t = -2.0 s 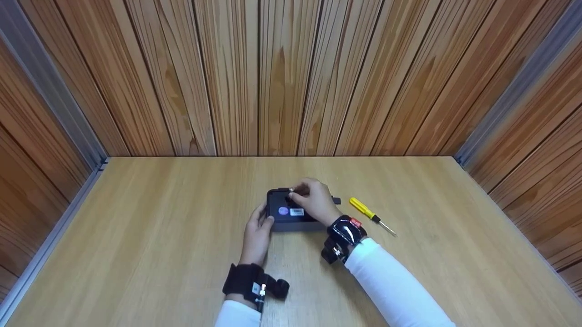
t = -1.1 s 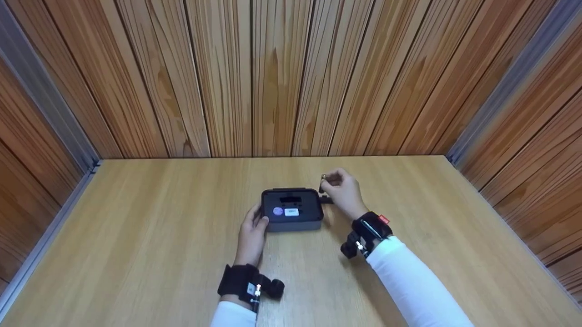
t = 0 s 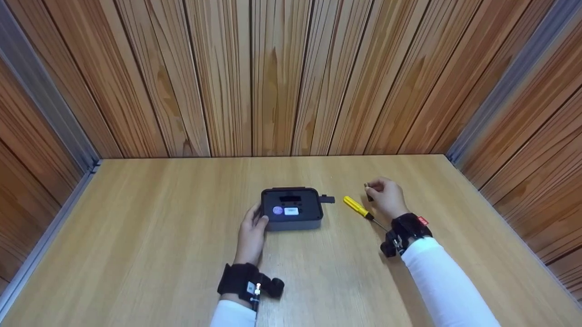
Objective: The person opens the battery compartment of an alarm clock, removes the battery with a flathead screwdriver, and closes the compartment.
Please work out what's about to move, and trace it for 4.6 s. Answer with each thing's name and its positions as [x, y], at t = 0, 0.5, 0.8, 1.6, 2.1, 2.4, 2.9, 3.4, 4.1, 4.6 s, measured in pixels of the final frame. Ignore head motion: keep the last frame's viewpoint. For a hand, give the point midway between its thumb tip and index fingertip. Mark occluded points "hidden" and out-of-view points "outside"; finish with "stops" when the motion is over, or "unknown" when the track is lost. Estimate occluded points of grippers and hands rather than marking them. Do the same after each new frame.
black and gold battery: [368, 193] [371, 196] [371, 196] [371, 200] [371, 200] stops
right hand: [371, 189] [374, 197] [375, 198] [374, 202] [375, 203] [375, 204] [348, 190] [327, 194] stops

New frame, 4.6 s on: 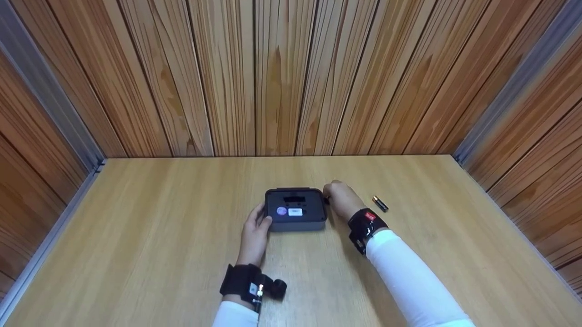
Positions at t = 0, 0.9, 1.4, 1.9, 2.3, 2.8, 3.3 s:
black battery cover: [327, 201] [328, 202] [328, 204] [328, 203] [330, 194] [319, 187] [300, 190]
right hand: [332, 198] [332, 201] [333, 201] [334, 202] [333, 196] [324, 185] [305, 185]

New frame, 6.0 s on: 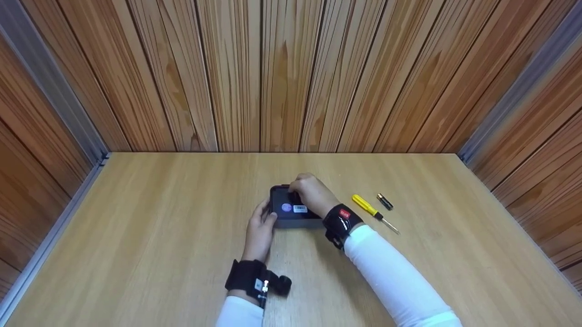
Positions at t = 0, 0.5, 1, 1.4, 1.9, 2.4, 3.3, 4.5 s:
right hand: [297, 191] [297, 191] [298, 191] [297, 192] [299, 194] [301, 200] [303, 203] [329, 207]

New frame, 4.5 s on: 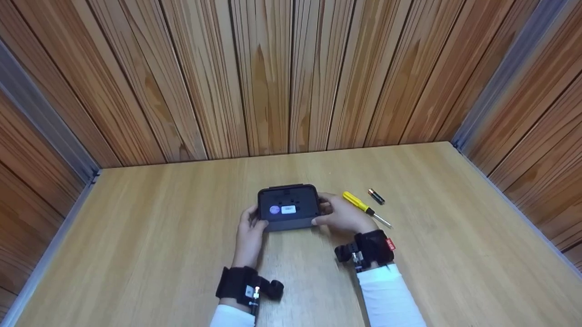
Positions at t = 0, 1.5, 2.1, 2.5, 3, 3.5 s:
right hand: [318, 207] [318, 195] [322, 191] [321, 197] stops

